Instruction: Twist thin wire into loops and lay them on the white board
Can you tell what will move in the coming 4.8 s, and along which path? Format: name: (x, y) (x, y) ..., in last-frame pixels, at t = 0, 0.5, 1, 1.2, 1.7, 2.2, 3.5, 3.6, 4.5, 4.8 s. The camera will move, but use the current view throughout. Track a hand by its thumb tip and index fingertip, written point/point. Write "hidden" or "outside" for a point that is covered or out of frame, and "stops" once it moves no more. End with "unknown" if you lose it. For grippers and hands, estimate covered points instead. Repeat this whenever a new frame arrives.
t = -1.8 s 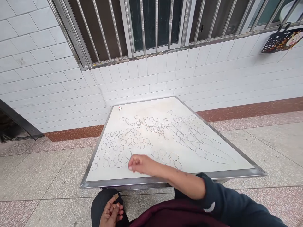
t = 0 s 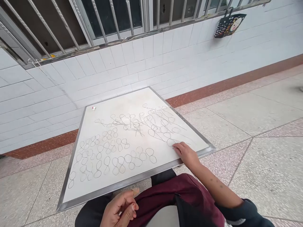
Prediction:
thin wire piece: (173, 144) (176, 146) (135, 180) (129, 189) (117, 200) (118, 205) (113, 205) (113, 206) (117, 212) (115, 212)
left hand: (136, 203)/(139, 193) (145, 180)/(147, 173) (138, 179)/(134, 166) (134, 184)/(131, 169) (116, 195)/(121, 176) (123, 192)/(121, 178) (119, 193)/(113, 178) (120, 194)/(114, 179) (125, 196)/(119, 178) (124, 198)/(120, 179)
right hand: (175, 148)/(173, 148) (180, 148)/(181, 149) (141, 168)/(142, 170) (138, 169)/(137, 169) (127, 178)/(130, 179) (128, 184)/(131, 184) (124, 198)/(126, 199) (124, 197)/(126, 199) (128, 190)/(128, 191) (132, 186)/(130, 189)

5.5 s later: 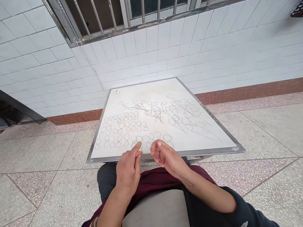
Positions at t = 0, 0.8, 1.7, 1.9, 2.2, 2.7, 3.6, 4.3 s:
thin wire piece: (147, 150) (142, 156) (142, 151) (143, 153) (144, 152) (144, 149) (145, 150) (144, 155)
left hand: (138, 157)/(141, 144) (134, 155)/(135, 142) (137, 152)/(133, 141) (140, 151)/(135, 140) (141, 151)/(135, 140) (141, 148)/(135, 140) (142, 151)/(136, 140) (143, 158)/(139, 141)
right hand: (157, 143)/(152, 150) (148, 165)/(143, 164) (149, 158)/(146, 147) (149, 158)/(148, 146) (147, 152)/(150, 150) (147, 148)/(149, 149) (149, 149)/(153, 152) (148, 153)/(146, 158)

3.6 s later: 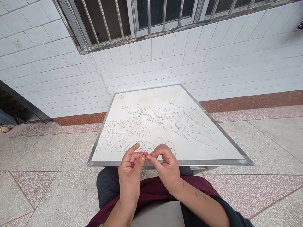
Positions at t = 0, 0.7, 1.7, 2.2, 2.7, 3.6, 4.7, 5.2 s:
thin wire piece: (146, 156) (145, 161) (142, 165) (142, 165) (143, 165) (143, 166) (140, 170) (140, 175)
left hand: (143, 156)/(138, 145) (144, 164)/(140, 146) (134, 166)/(116, 150) (138, 164)/(129, 150) (137, 164)/(131, 150) (138, 167)/(132, 154) (139, 167)/(134, 155) (140, 173)/(137, 157)
right hand: (150, 154)/(154, 158) (149, 159)/(147, 164) (147, 168)/(142, 166) (151, 168)/(148, 160) (148, 163)/(148, 164) (148, 163)/(148, 165) (141, 169)/(145, 172) (140, 175)/(144, 179)

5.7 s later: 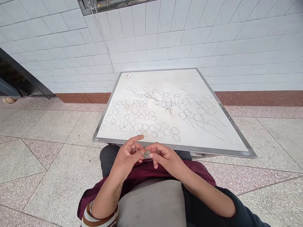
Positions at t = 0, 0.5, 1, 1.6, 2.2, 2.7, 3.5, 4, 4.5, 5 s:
thin wire piece: (146, 153) (147, 153) (147, 154) (147, 153) (148, 152) (150, 155) (149, 154) (152, 156) (152, 157) (152, 146)
left hand: (146, 150)/(144, 137) (148, 152)/(146, 139) (148, 153)/(147, 140) (148, 151)/(146, 140) (147, 149)/(145, 139) (151, 154)/(149, 142) (147, 151)/(143, 140) (150, 154)/(146, 142) (151, 156)/(149, 141) (141, 150)/(141, 137)
right hand: (149, 153)/(145, 151) (151, 150)/(147, 152) (151, 150)/(147, 154) (150, 149)/(149, 150) (152, 146)/(150, 149) (152, 146)/(152, 151) (154, 144)/(153, 149) (155, 145)/(152, 148) (153, 150)/(151, 152) (157, 142)/(157, 144)

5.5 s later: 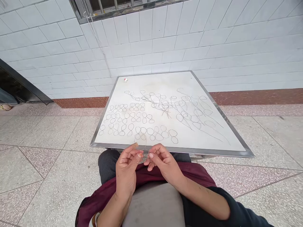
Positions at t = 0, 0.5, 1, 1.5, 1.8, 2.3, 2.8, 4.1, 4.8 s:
thin wire piece: (146, 154) (146, 162) (144, 163) (144, 166) (146, 165) (148, 165) (150, 164) (145, 164) (145, 165)
left hand: (140, 153)/(136, 145) (143, 158)/(138, 145) (139, 154)/(135, 145) (142, 157)/(139, 147) (142, 157)/(138, 145) (145, 162)/(141, 145) (145, 161)/(143, 146) (142, 156)/(136, 144) (143, 158)/(138, 147)
right hand: (150, 153)/(150, 153) (148, 156)/(147, 154) (146, 158)/(146, 159) (144, 160)/(146, 163) (144, 158)/(147, 161) (146, 157)/(148, 160) (148, 155)/(150, 158) (145, 158)/(145, 160) (145, 160)/(149, 158)

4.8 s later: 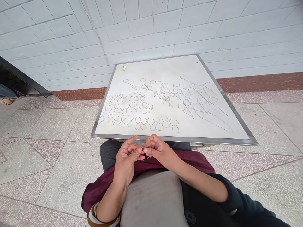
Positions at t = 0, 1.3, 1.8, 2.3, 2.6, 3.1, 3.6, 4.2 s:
thin wire piece: (144, 154) (146, 159) (148, 157) (150, 159) (150, 159) (150, 160) (149, 157) (145, 153)
left hand: (142, 148)/(136, 137) (146, 151)/(142, 141) (145, 151)/(142, 140) (150, 153)/(141, 137) (149, 154)/(142, 139) (150, 154)/(141, 139) (147, 152)/(140, 138) (142, 148)/(136, 138)
right hand: (144, 150)/(148, 147) (149, 144)/(143, 142) (150, 143)/(145, 142) (146, 145)/(141, 145) (147, 146)/(140, 145) (145, 147)/(141, 146) (150, 143)/(144, 143) (146, 152)/(143, 143)

